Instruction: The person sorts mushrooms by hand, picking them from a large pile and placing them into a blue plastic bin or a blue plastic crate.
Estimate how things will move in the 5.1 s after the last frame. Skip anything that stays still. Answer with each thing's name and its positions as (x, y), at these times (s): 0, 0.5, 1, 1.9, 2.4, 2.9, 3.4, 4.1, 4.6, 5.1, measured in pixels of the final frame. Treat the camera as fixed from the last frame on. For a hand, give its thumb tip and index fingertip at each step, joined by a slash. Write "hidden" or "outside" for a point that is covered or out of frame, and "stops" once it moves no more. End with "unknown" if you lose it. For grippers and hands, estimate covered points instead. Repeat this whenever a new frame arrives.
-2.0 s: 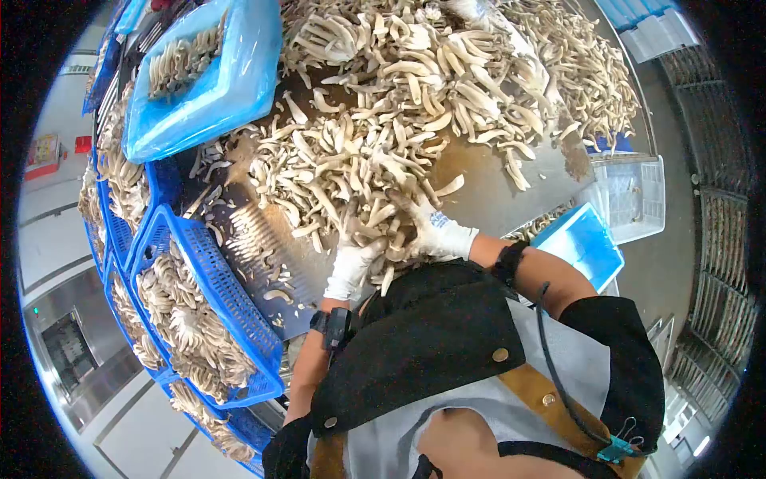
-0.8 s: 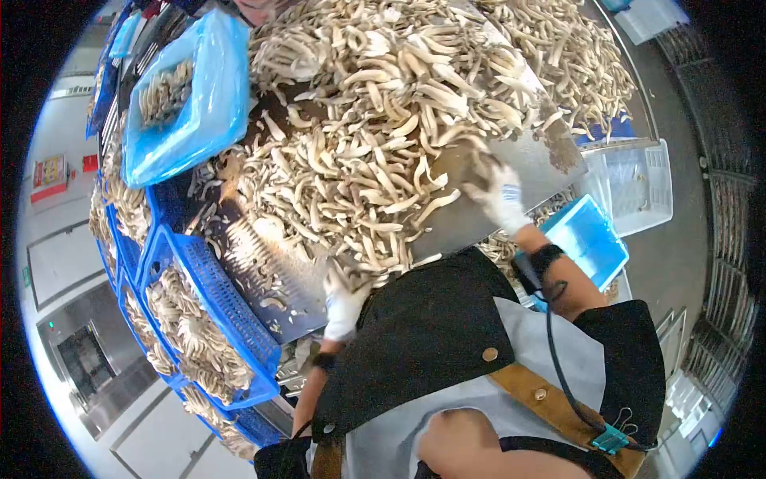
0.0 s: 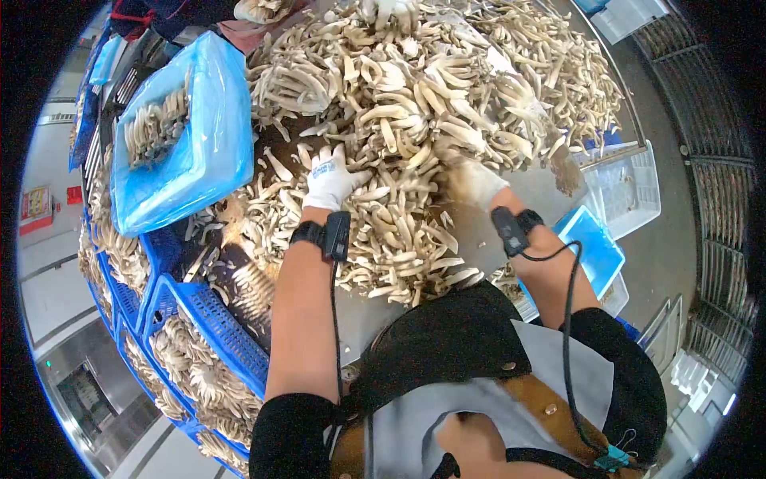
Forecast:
pile of loose mushroom pieces: (383, 234) (341, 257) (322, 247) (320, 235) (320, 235) (320, 235) (320, 235) (343, 252) (421, 268) (421, 268)
handful of mushrooms: hidden (329, 201) (359, 246) (390, 289) (404, 266) (488, 194) hidden hidden hidden hidden
handful of mushrooms: hidden hidden hidden hidden hidden hidden hidden hidden (396, 193) (585, 72)
left hand: (366, 177)/(338, 149) (327, 237)/(306, 204) (373, 269)/(349, 239) (397, 318)/(377, 282) (401, 291)/(385, 261) (477, 205)/(499, 165) (418, 251)/(406, 214) (338, 249)/(306, 214) (391, 209)/(375, 178) (547, 51)/(484, 1)
right hand: (444, 172)/(432, 163) (334, 224)/(329, 223) (373, 243)/(364, 218) (412, 306)/(392, 277) (434, 269)/(412, 244) (498, 202)/(483, 181) (520, 205)/(518, 186) (433, 187)/(416, 163) (407, 204)/(401, 170) (607, 99)/(604, 85)

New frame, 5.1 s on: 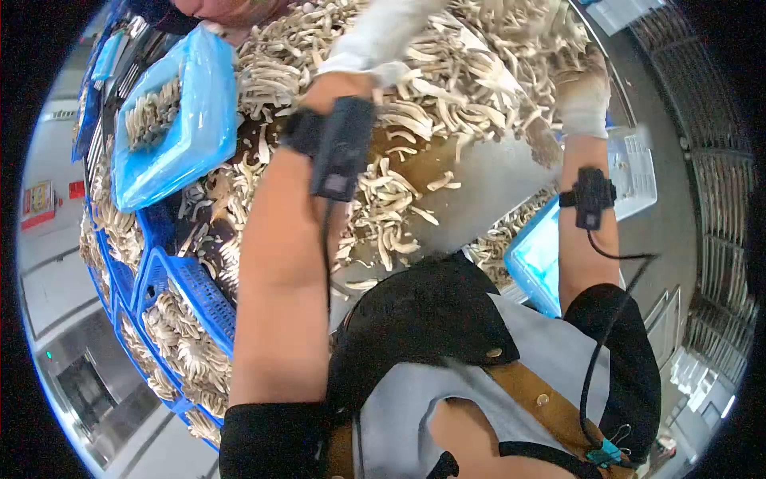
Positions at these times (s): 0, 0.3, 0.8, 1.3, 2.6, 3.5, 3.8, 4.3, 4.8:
pile of loose mushroom pieces: (365, 216) (365, 216) hidden hidden (293, 226) (285, 225) stops
left hand: outside (318, 188)/(310, 170) (416, 177)/(423, 161) (449, 173)/(457, 157) (303, 285)/(299, 269) (345, 263)/(354, 254) (286, 296)/(286, 281) (330, 252)/(335, 237) (348, 247)/(355, 233)
right hand: (568, 59)/(568, 48) (465, 147)/(473, 136) (398, 201)/(402, 189) (441, 142)/(441, 135) (375, 179)/(379, 164) (356, 243)/(355, 231) (350, 197)/(339, 185) (370, 218)/(369, 198) (360, 259)/(353, 236)

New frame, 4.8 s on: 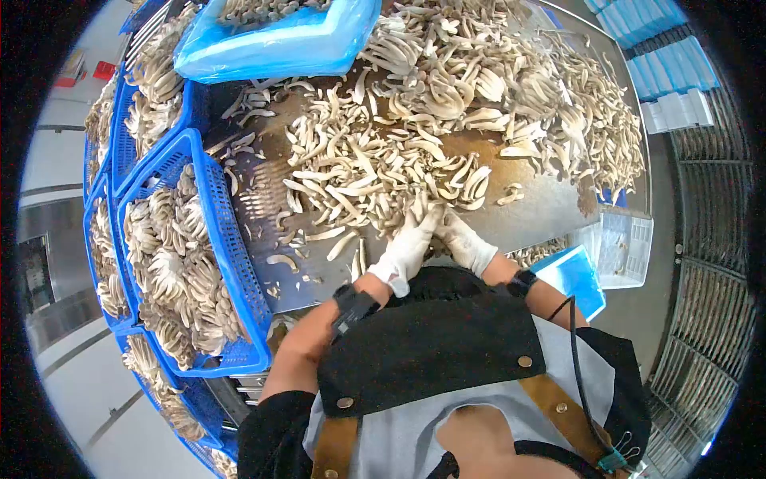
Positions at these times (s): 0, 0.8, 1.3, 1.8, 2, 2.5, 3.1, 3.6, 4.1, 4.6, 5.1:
pile of loose mushroom pieces: (365, 162) (365, 162) (359, 168) (344, 161) stops
handful of mushrooms: hidden hidden hidden (266, 109) (311, 100) (271, 131) (292, 206) (296, 186) (351, 152) (606, 96) hidden
left hand: (434, 207)/(432, 201) (411, 219)/(415, 200) (337, 118)/(318, 110) (282, 107)/(279, 102) (314, 106)/(316, 94) (281, 142)/(275, 137) (290, 215)/(285, 201) (309, 188)/(305, 184) (355, 173)/(350, 156) (594, 111)/(565, 59) (366, 213)/(360, 184)
right hand: (434, 225)/(427, 204) (451, 168)/(461, 135) (378, 140)/(378, 115) (367, 88)/(375, 79) (357, 84)/(366, 81) (351, 157)/(357, 139) (367, 161)/(373, 143) (349, 203)/(350, 184) (362, 165)/(357, 160) (634, 162)/(624, 151) (363, 119)/(376, 97)

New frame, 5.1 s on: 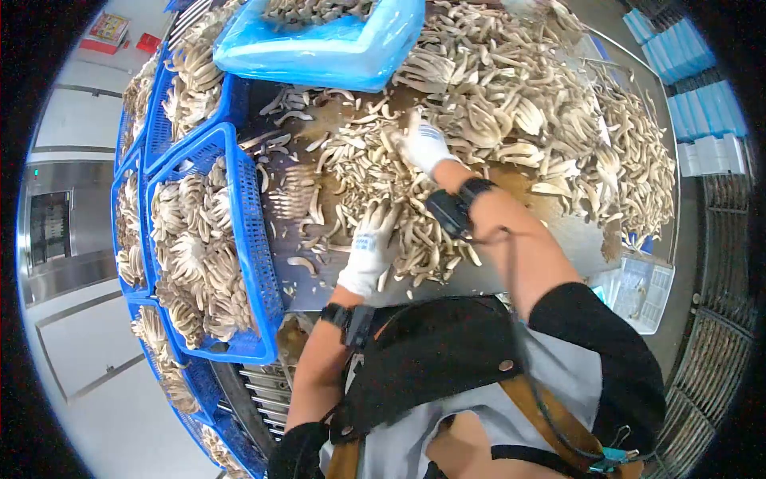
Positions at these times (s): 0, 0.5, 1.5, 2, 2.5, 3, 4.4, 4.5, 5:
pile of loose mushroom pieces: (377, 180) (404, 184) (404, 184) (404, 184) (404, 184) (404, 184) (400, 170) (399, 169) (385, 175)
handful of mushrooms: hidden (372, 231) (442, 261) (652, 221) hidden hidden hidden hidden hidden
left hand: (389, 233)/(387, 204) (325, 199)/(317, 185) (374, 245)/(366, 230) (434, 171)/(427, 133) (350, 234)/(340, 215) (362, 270)/(351, 261) (435, 258)/(436, 216) (414, 241)/(408, 201) (386, 237)/(372, 223)
right hand: (398, 138)/(414, 116) (382, 239)/(371, 230) (441, 256)/(436, 247) (628, 215)/(636, 202) (542, 224)/(553, 207) (386, 197)/(387, 187) (479, 238)/(482, 207) (456, 248)/(452, 219) (446, 181)/(446, 168)

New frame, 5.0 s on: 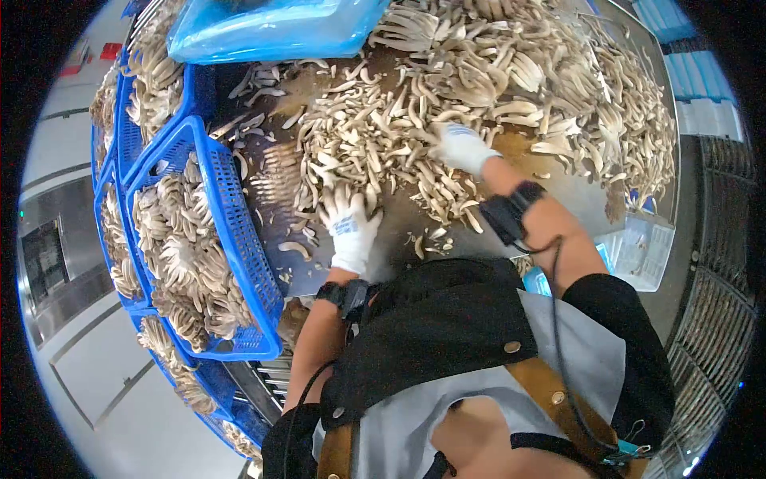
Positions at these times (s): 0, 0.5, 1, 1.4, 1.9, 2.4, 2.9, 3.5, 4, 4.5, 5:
handful of mushrooms: hidden (317, 223) (291, 230) (292, 226) (301, 243) (335, 228) (326, 219) (637, 156) hidden hidden hidden
handful of mushrooms: hidden hidden hidden hidden hidden hidden hidden hidden (287, 256) (279, 252) (308, 218)
left hand: (379, 212)/(362, 199) (328, 226)/(324, 215) (295, 228)/(288, 223) (288, 224)/(292, 212) (301, 241)/(300, 232) (347, 236)/(336, 232) (332, 245)/(333, 240) (375, 240)/(382, 222) (302, 256)/(290, 254) (292, 261)/(293, 261) (319, 219)/(317, 209)
right hand: (438, 146)/(437, 132) (419, 189)/(419, 171) (331, 178)/(332, 164) (345, 183)/(335, 165) (347, 231)/(345, 228) (323, 195)/(328, 185) (337, 229)/(333, 204) (643, 136)/(623, 115) (369, 213)/(360, 204) (314, 209)/(312, 197) (387, 202)/(387, 212)

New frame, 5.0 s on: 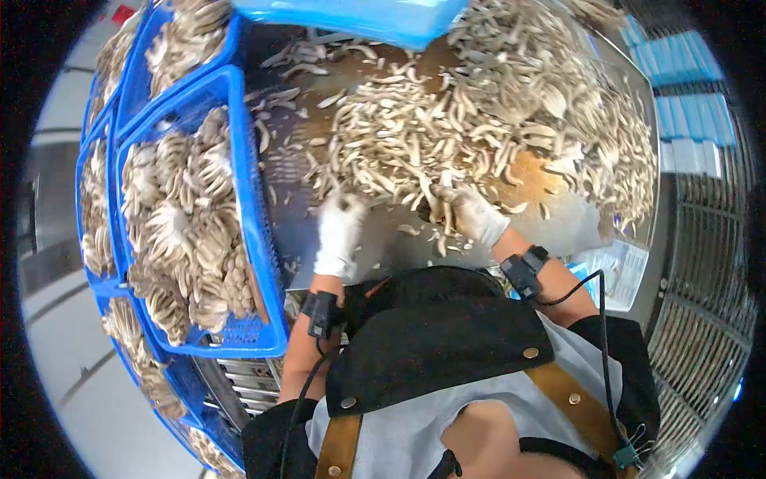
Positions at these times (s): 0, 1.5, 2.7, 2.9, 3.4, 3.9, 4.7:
pile of loose mushroom pieces: (395, 138) (395, 138) (395, 138) (395, 138) (395, 138) (395, 138) (384, 169)
handful of mushrooms: (343, 198) (512, 141) (611, 176) (588, 200) hidden hidden hidden
left hand: (358, 199)/(353, 191) (519, 153)/(516, 150) (629, 165)/(628, 173) (588, 192)/(581, 191) (484, 244)/(472, 237) (363, 226)/(316, 211) (386, 136)/(381, 104)
right hand: (435, 191)/(432, 201) (562, 162)/(560, 151) (598, 182)/(593, 172) (590, 202)/(578, 199) (562, 224)/(566, 206) (499, 246)/(506, 203) (395, 129)/(407, 108)

